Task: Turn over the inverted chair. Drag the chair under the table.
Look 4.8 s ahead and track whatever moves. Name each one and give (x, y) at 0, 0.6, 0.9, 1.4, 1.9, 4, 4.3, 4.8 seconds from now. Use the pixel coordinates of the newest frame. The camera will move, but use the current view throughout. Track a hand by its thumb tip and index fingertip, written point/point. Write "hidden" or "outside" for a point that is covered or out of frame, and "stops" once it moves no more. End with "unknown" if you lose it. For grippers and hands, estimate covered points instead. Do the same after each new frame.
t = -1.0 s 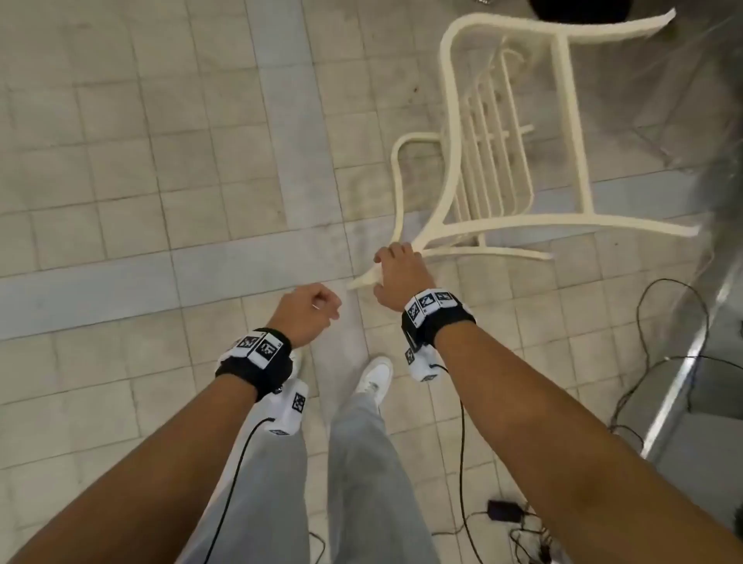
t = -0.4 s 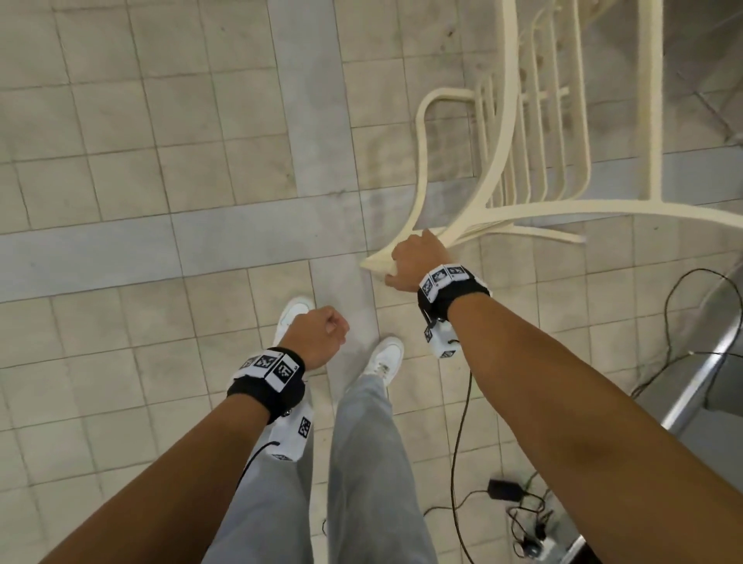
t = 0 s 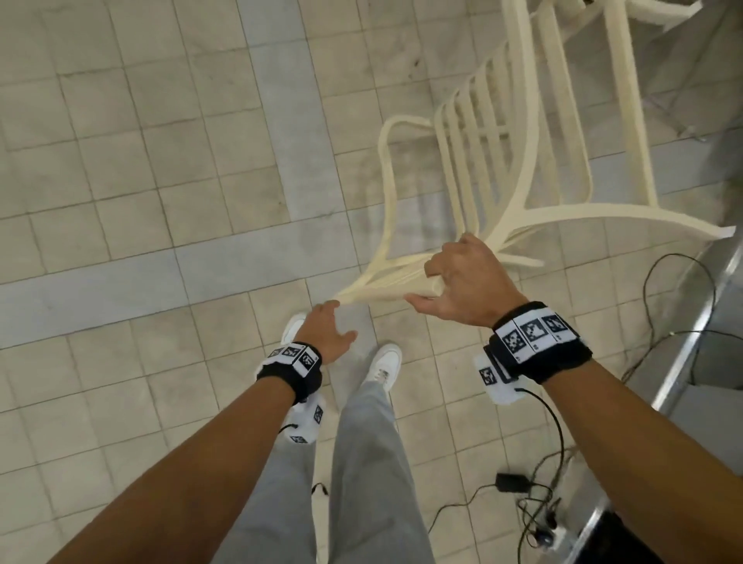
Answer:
cream slatted armchair: (488, 174) (500, 204) (542, 231) (552, 254) (572, 265) hidden (631, 108) (671, 3)
left hand: (357, 332)/(338, 305) (338, 305)/(344, 289) (355, 309)/(356, 294) (364, 306)/(389, 289) (391, 314)/(418, 294) unknown
right hand: (407, 294)/(431, 284) (450, 321)/(487, 321) (574, 405)/(601, 405) (603, 403)/(620, 388) (566, 371)/(561, 364) unknown

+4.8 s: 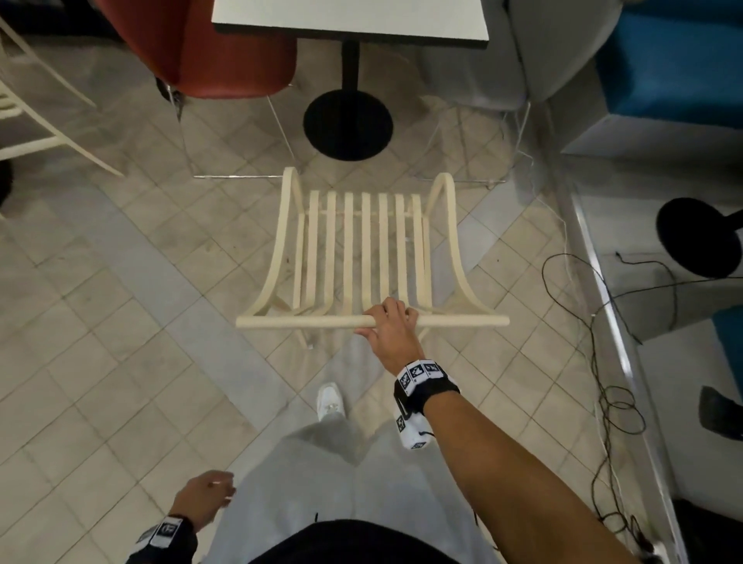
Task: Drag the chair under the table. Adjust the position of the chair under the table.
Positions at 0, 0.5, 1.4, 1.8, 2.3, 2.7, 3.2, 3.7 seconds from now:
cream slatted armchair: (366, 267) (366, 254) (366, 150) (355, 131) (360, 129) (367, 107) (363, 102) (360, 101)
left hand: (227, 489)/(233, 488) (235, 440)/(242, 440) (266, 352)/(272, 351) (295, 184)/(282, 169) (336, 184)/(334, 181) (339, 151)/(336, 147) (329, 141)/(323, 136) (328, 139)/(325, 134)
right hand: (356, 328)/(371, 319) (374, 318)/(374, 311) (371, 200)/(371, 194) (367, 191)/(373, 181) (417, 187)/(421, 179) (419, 162)/(422, 157) (410, 155)/(413, 146) (411, 150)/(413, 143)

